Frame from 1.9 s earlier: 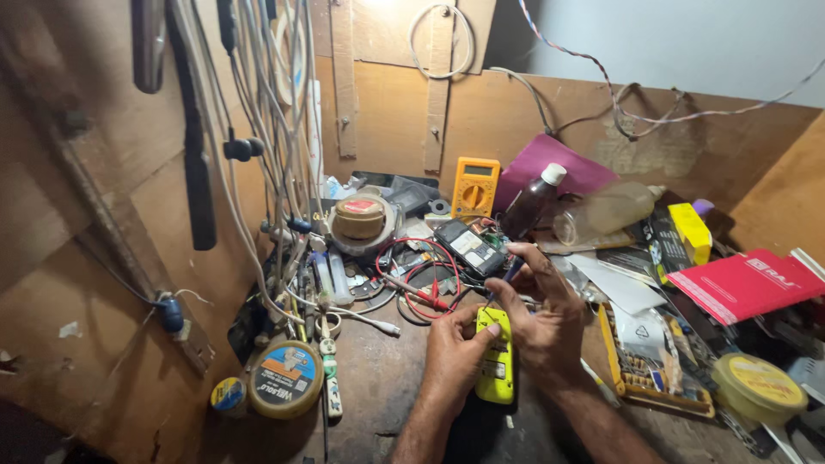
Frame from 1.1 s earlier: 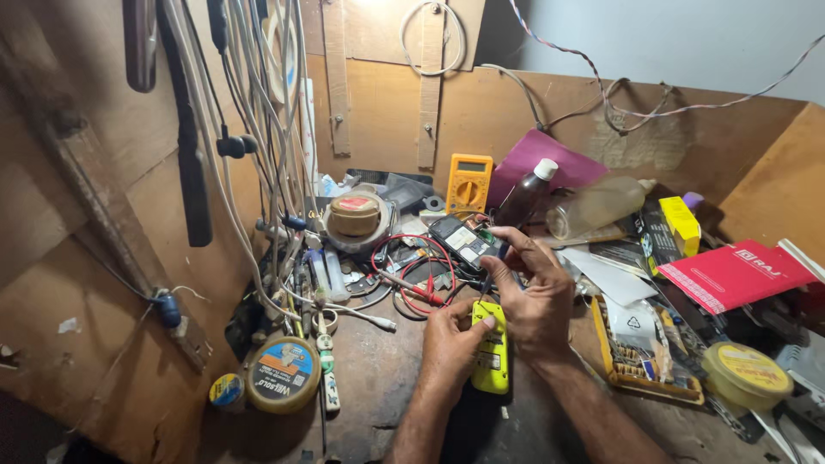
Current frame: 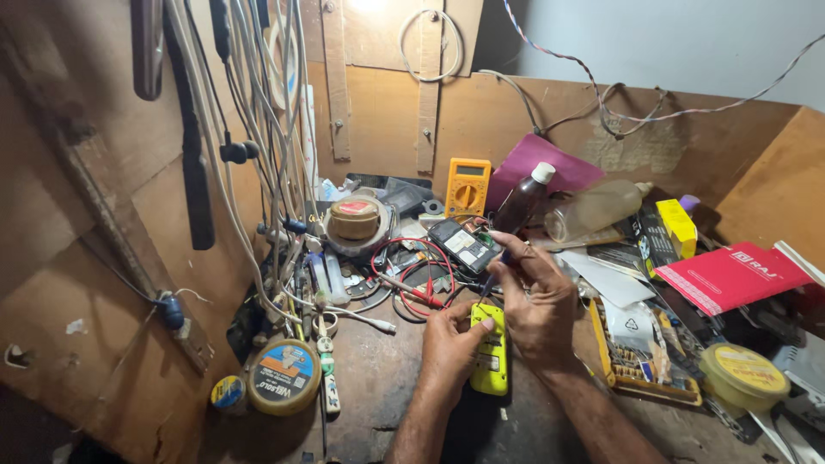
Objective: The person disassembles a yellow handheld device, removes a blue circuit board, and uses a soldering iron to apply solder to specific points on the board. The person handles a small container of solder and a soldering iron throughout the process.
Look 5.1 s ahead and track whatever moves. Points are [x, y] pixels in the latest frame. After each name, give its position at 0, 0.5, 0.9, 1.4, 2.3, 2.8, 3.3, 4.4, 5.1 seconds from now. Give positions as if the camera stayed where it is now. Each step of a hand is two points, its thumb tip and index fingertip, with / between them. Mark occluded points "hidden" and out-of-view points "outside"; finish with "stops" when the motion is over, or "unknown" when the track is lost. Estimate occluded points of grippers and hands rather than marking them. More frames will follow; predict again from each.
blue screwdriver: [498, 268] [498, 266] [524, 271] [528, 279] [541, 280] [557, 290] [539, 282] [518, 280] [521, 275]
right hand: [491, 264]/[494, 230] [491, 273]/[504, 229] [513, 278]/[546, 229] [517, 286]/[548, 238] [536, 283]/[568, 245] [553, 286]/[587, 253] [531, 282]/[566, 246] [502, 295]/[527, 247] [505, 281]/[526, 242]

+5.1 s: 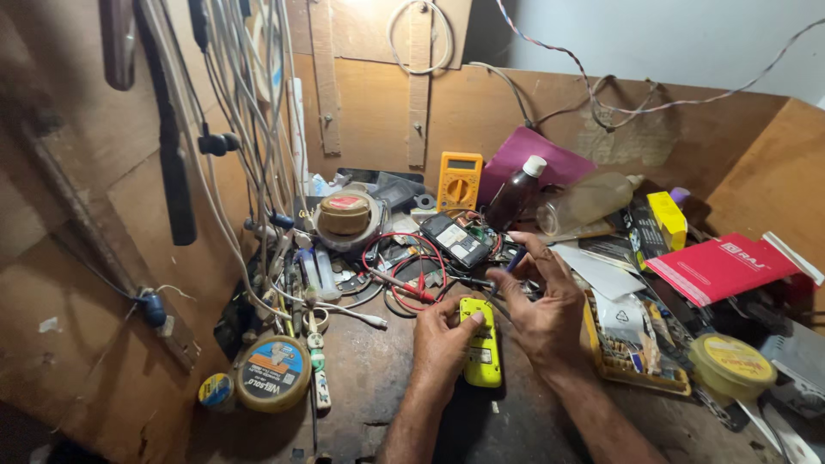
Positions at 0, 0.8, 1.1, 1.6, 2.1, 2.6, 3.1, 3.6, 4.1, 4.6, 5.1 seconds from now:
yellow phone back housing: [481, 343] [482, 343] [482, 342] [481, 344] [482, 343] [481, 344] [481, 342] [479, 325] hidden hidden hidden
blue screwdriver: [511, 267] [510, 267] [510, 263] [509, 267] [511, 263] [507, 264] [525, 269] [549, 287] [549, 291] [543, 290] [542, 292]
left hand: [481, 316]/[483, 302] [483, 316]/[485, 303] [483, 315]/[483, 304] [482, 316]/[484, 303] [483, 315]/[483, 302] [483, 317]/[483, 302] [482, 314]/[483, 300] [473, 300]/[473, 300] [497, 298]/[494, 287] [493, 300]/[490, 289] [490, 304]/[480, 299]
right hand: [494, 273]/[515, 234] [499, 262]/[512, 230] [495, 268]/[510, 227] [502, 261]/[512, 225] [503, 266]/[516, 225] [499, 261]/[511, 226] [518, 275]/[548, 225] [541, 292]/[573, 252] [542, 293]/[572, 252] stops

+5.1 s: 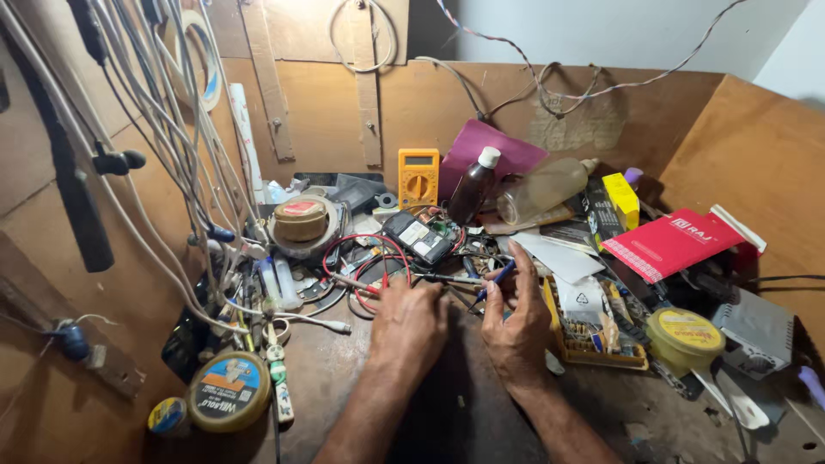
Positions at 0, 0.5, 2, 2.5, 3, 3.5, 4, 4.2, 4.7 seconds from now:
yellow phone back housing: hidden [434, 267] [444, 325] stops
blue screwdriver: [495, 281] [495, 281] [441, 252] [437, 248] [435, 252] [433, 250] [432, 243] [440, 245] [534, 264]
left hand: [447, 298]/[439, 293] [429, 274]/[429, 268] [429, 298]/[444, 274] [431, 299]/[444, 279] [430, 297]/[448, 283] [431, 301]/[447, 283] [429, 298]/[446, 281] [428, 299]/[442, 276] [422, 298]/[434, 277]
right hand: [492, 283]/[515, 242] [491, 283]/[515, 240] [430, 261]/[452, 215] [428, 262]/[444, 209] [422, 255]/[434, 210] [428, 250]/[432, 206] [425, 257]/[435, 202] [436, 255]/[449, 200] [523, 271]/[550, 228]

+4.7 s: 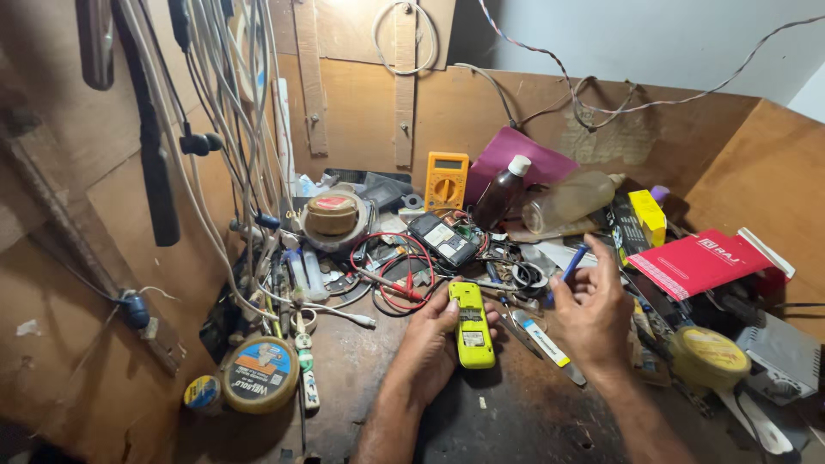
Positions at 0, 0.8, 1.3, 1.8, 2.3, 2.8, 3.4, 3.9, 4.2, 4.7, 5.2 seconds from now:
yellow phone back housing: [472, 325] [478, 315] [471, 310] [474, 307] [478, 304] [493, 301] [501, 298] [528, 275] [538, 260] [527, 259] [532, 265]
blue screwdriver: [567, 273] [565, 292] [563, 308] stops
left hand: [454, 298]/[465, 279] [461, 293]/[472, 287] [458, 294]/[454, 269] [472, 310]/[453, 272] [479, 318]/[457, 273] [485, 332]/[473, 274] [477, 341]/[473, 283] [475, 339]/[475, 291] [432, 284]/[470, 291] [458, 298]/[474, 285] [462, 306]/[467, 286]
right hand: [555, 280]/[586, 238] [532, 301]/[539, 288] [493, 350]/[485, 316] [502, 347]/[488, 308] [501, 336]/[496, 303] [516, 327]/[516, 297] [530, 311]/[531, 289] [563, 285]/[568, 263] [548, 274]/[557, 251] [520, 287]/[521, 260] [507, 326]/[517, 314]

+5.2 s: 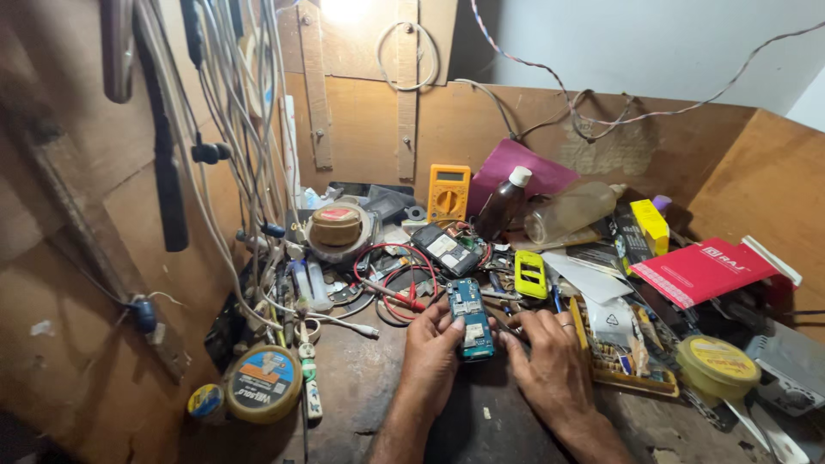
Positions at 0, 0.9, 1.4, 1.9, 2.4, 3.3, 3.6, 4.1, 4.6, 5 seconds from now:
blue circuit board: [469, 318] [461, 318] [452, 309] stops
flat metal blade tool: [540, 348] [540, 348] [540, 348] [533, 337] [539, 340] [485, 317] stops
left hand: [461, 318]/[466, 298] [459, 320]/[461, 301] [446, 306]/[448, 296] [449, 307]/[456, 296] [450, 314]/[453, 300] [451, 314]/[428, 267] [460, 314]/[431, 272] [473, 311]/[434, 272] [464, 309]/[429, 274] [463, 307]/[447, 281]
right hand: [506, 338]/[515, 325] [512, 337]/[525, 336] [575, 313]/[580, 320] [537, 337]/[551, 338] [536, 338]/[556, 343] [480, 320]/[481, 305] [473, 322]/[469, 313] [475, 324]/[471, 316] [477, 319]/[474, 325] [474, 324]/[468, 321]

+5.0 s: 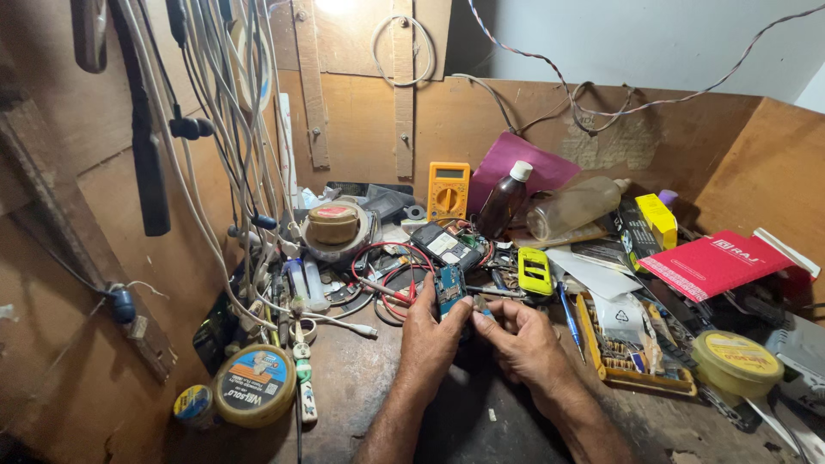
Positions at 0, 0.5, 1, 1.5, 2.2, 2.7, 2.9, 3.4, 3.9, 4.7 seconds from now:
blue circuit board: [452, 300] [455, 299] [449, 301] [456, 294] [459, 313] [449, 313] [463, 315] [482, 348] [483, 341] [464, 301]
black phone front cover with keypad: [467, 307] [467, 304] [469, 305] [508, 286] [545, 262] stops
flat metal blade tool: [486, 313] [493, 313] [498, 315] [542, 303] [579, 260] [513, 322] [526, 310] [538, 310] [542, 312] [528, 309]
left hand: [467, 301]/[450, 274] [470, 302]/[467, 289] [464, 307]/[452, 280] [459, 320]/[431, 268] [429, 314]/[425, 286] [445, 317]/[432, 299] [472, 326]/[448, 306] [452, 352]/[498, 331] [478, 356]/[485, 314] [450, 303]/[454, 277]
right hand: [479, 319]/[473, 317] [483, 322]/[479, 324] [480, 322]/[481, 322] [518, 298]/[524, 295] [560, 269]/[566, 277] [498, 326]/[518, 313] [518, 316]/[533, 310] [527, 308]/[540, 309] [527, 305]/[540, 304] [511, 302]/[521, 297]

